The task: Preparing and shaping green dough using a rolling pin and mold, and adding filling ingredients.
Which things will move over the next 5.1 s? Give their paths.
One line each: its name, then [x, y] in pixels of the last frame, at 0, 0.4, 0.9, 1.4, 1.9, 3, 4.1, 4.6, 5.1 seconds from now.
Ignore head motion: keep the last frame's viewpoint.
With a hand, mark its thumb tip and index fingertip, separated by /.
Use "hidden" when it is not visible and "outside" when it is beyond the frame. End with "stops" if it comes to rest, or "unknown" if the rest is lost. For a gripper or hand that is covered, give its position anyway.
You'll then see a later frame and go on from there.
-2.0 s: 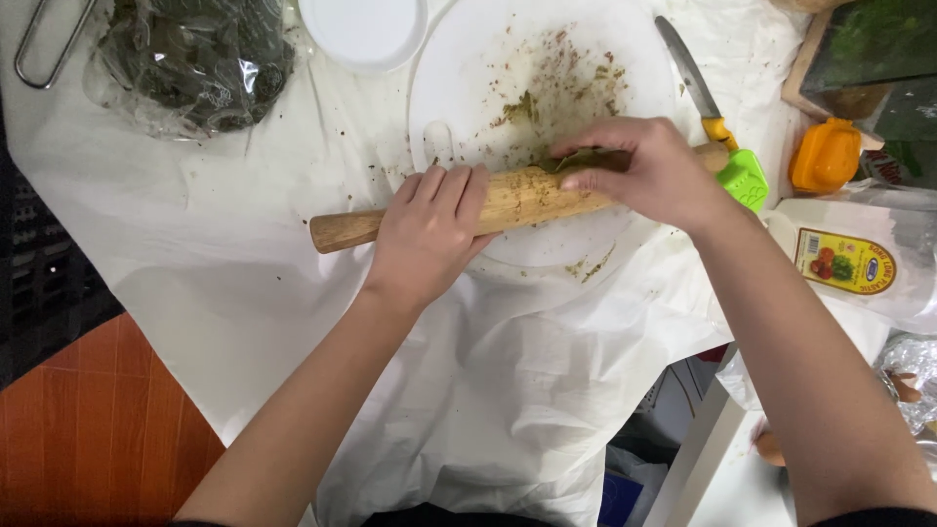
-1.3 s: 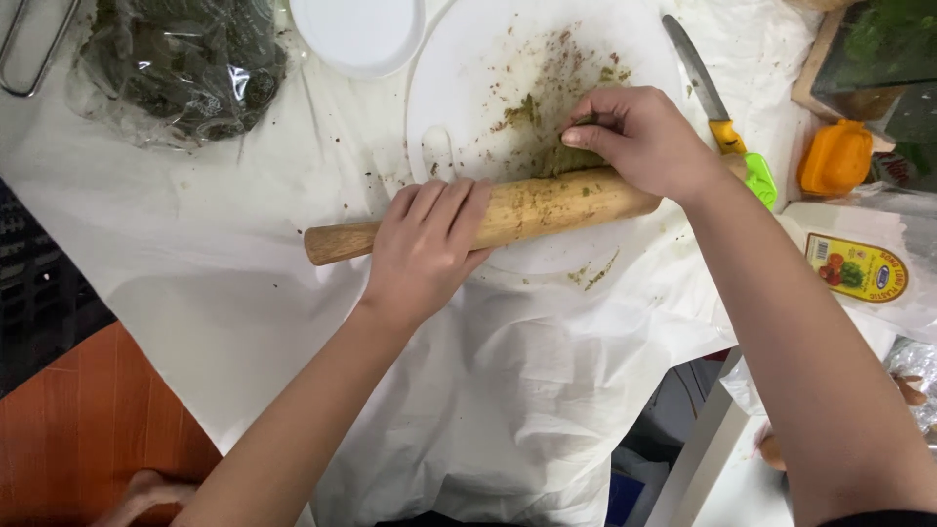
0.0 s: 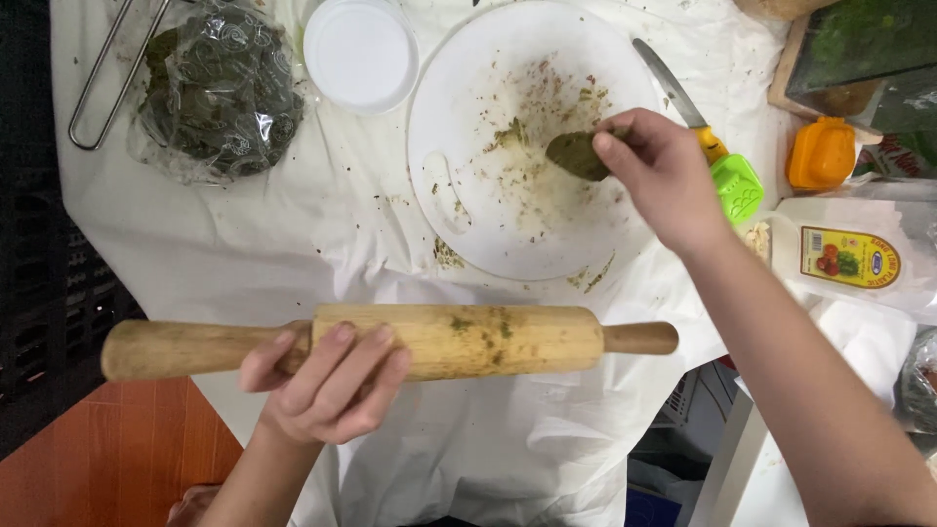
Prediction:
wooden rolling pin: [447, 341] [435, 333] [571, 257] [637, 191] [620, 170] [544, 121] [537, 90] [532, 111] [532, 110]
flat piece of green dough: [580, 154] [541, 191] stops
green plastic mold: [736, 187] [736, 187] [736, 187] [736, 187] [736, 187] [736, 187] [736, 187] [761, 198] [627, 224]
left hand: [399, 357]/[401, 370] [366, 342]/[378, 346] [510, 338]/[491, 277] [596, 293]/[574, 258] [607, 258]/[576, 240] [552, 237]/[541, 183] [500, 203]/[473, 122] [479, 245]/[489, 165] [468, 258]/[451, 172]
right hand: [591, 151]/[586, 145] [642, 253]/[625, 214] [678, 188]/[666, 173] [721, 96]/[703, 82] [702, 70]/[680, 32] [541, 1]/outside [734, 225]/[798, 161] [721, 231]/[778, 172] [659, 216]/[642, 181]

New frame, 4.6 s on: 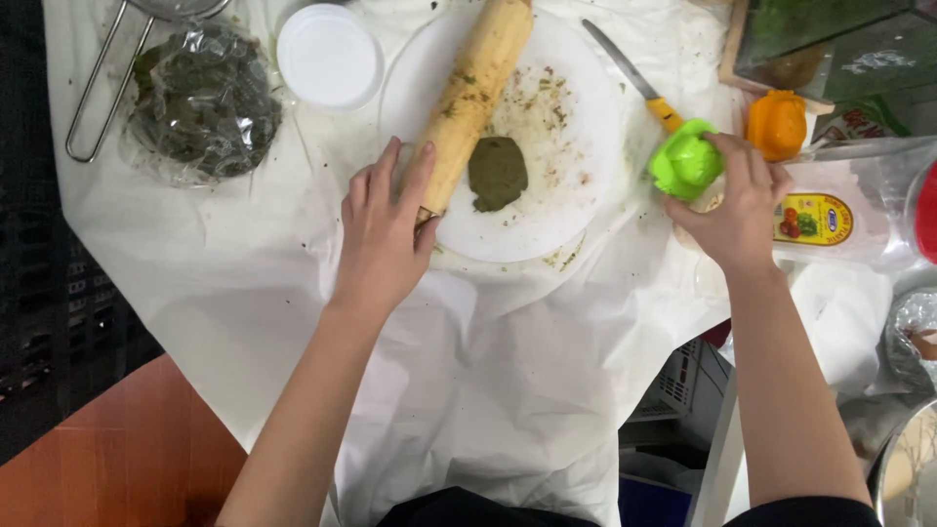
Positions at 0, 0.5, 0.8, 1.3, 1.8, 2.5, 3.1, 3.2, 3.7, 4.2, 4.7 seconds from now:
wooden rolling pin: [468, 97] [467, 93] [457, 91] [442, 101] [442, 107] [454, 95] [690, 190] [750, 203] [783, 114] [714, 96] [720, 103]
green plastic mold: [687, 160] [545, 186] [498, 171] [470, 162] [478, 155] [490, 165] [512, 179] [512, 179] [518, 167] [508, 169] [518, 157]
left hand: [436, 227]/[433, 148] [425, 239]/[395, 155] [416, 233]/[381, 164] [411, 221]/[372, 156] [410, 221]/[372, 154] [420, 215]/[391, 199] [502, 279]/[490, 271] [496, 239]/[490, 212] [549, 200]/[491, 117] [535, 200]/[489, 129] [541, 197]/[493, 129]
right hand: [668, 200]/[710, 139] [591, 181]/[580, 154] [505, 161]/[530, 135] [456, 161]/[529, 139] [459, 165]/[543, 111] [466, 146]/[544, 131] [796, 146]/[754, 116] [853, 165]/[821, 120] [879, 123]/[869, 71] [734, 55]/[779, 15] [720, 56]/[795, 21]

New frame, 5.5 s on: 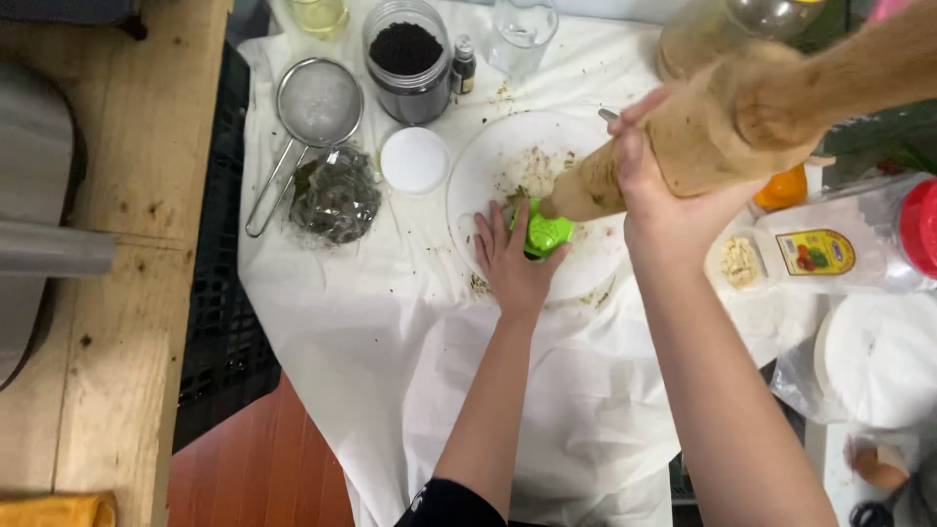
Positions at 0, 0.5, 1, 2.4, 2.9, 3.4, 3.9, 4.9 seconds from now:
wooden rolling pin: [659, 149] [620, 156] [615, 173] [532, 176] [521, 172] stops
green plastic mold: [542, 228] [538, 228] [540, 237] [542, 238] [521, 227] [524, 201] [622, 215] [666, 177]
yellow-handled knife: [609, 116] [609, 116] [609, 116] [609, 116] [609, 116] [609, 116] [609, 116] [712, 181]
left hand: [569, 251]/[525, 205] [567, 248]/[520, 200] [566, 249]/[525, 200] [491, 250]/[470, 199] [531, 280]/[503, 206] [525, 282]/[503, 209] [528, 282]/[505, 207] [500, 240]/[508, 204]
right hand: [628, 131]/[665, 105] [582, 134]/[617, 120] [575, 161]/[624, 119] [492, 206]/[473, 158] [519, 267]/[532, 195] [530, 229]/[540, 159] [603, 242]/[633, 183] [744, 244]/[754, 224]

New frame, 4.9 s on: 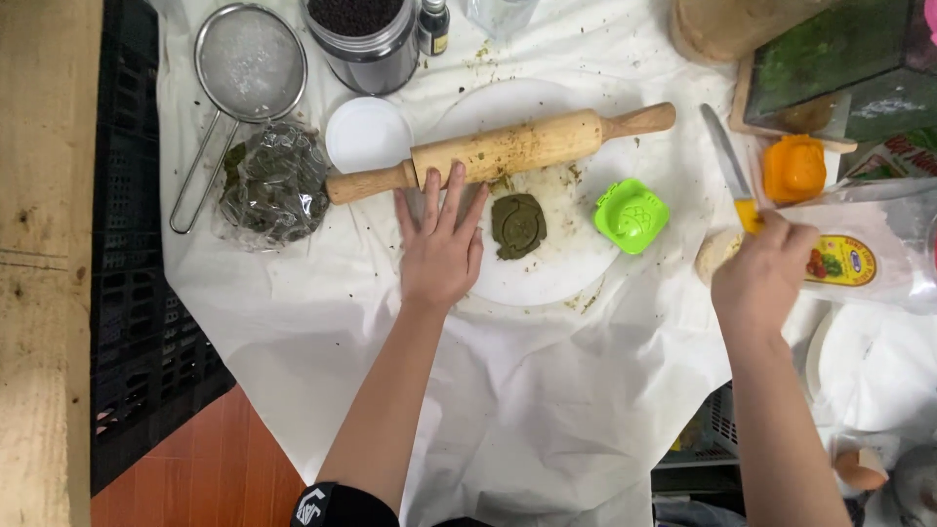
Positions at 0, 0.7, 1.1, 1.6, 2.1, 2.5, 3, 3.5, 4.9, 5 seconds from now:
yellow-handled knife: [742, 196] [585, 323] [591, 314] [564, 337] [543, 329] [540, 319] [532, 317] [556, 327] [589, 323] [584, 327]
right hand: [749, 240]/[764, 218] [601, 364]/[600, 334] [607, 353]/[602, 327] [579, 375]/[579, 343] [557, 368]/[549, 339] [554, 365]/[545, 333] [547, 372]/[535, 327] [578, 383]/[560, 335] [626, 377]/[597, 336] [621, 381]/[592, 337]

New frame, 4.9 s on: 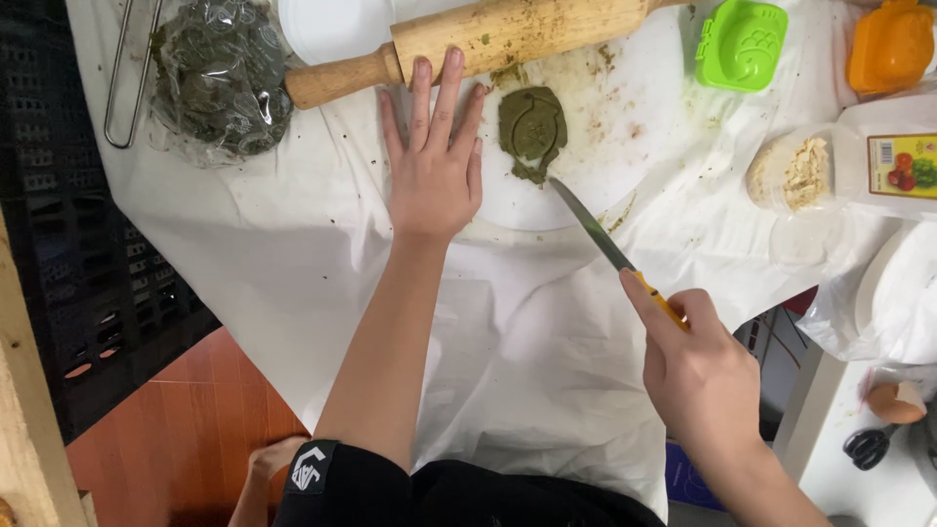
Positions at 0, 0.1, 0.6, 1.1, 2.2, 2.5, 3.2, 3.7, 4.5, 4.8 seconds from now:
yellow-handled knife: [622, 263] [616, 268] [626, 258] [682, 200] [584, 52] stops
thin strip of green dough: hidden hidden [554, 158] [571, 156] [593, 116] [599, 70] [599, 96] [588, 103] stops
right hand: [657, 327]/[627, 279] [652, 331]/[621, 279] [669, 325]/[623, 269] [696, 264]/[680, 209] [620, 115]/[629, 112] [639, 37]/[640, 44] [618, 102]/[618, 76] [521, 178]/[532, 170] [520, 143]/[496, 124] [511, 151]/[497, 133]

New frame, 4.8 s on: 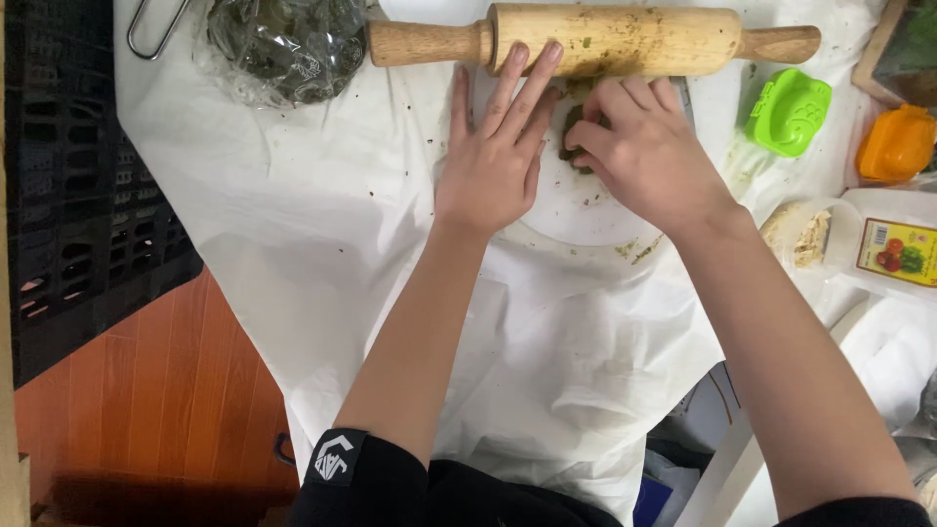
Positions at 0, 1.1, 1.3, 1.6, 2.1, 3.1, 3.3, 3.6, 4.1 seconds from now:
ragged strip of green dough: [571, 152] [604, 88] [601, 84] [601, 83] [651, 105] [754, 201] [749, 223] [685, 180] [663, 199]
left hand: [534, 143]/[549, 101] [531, 141]/[551, 92] [533, 140]/[550, 92] [531, 139]/[550, 93] [530, 137]/[548, 92] [537, 142]/[568, 92] [547, 140]/[590, 86] [533, 207]/[575, 157] [381, 419]/[387, 363]
right hand: [578, 167]/[572, 147] [663, 74]/[665, 74] [664, 71]/[670, 63] [633, 77]/[646, 60] [679, 126]/[699, 117] [759, 220]/[793, 208] [736, 231]/[765, 212] [698, 182]/[729, 149] [664, 195]/[676, 187]

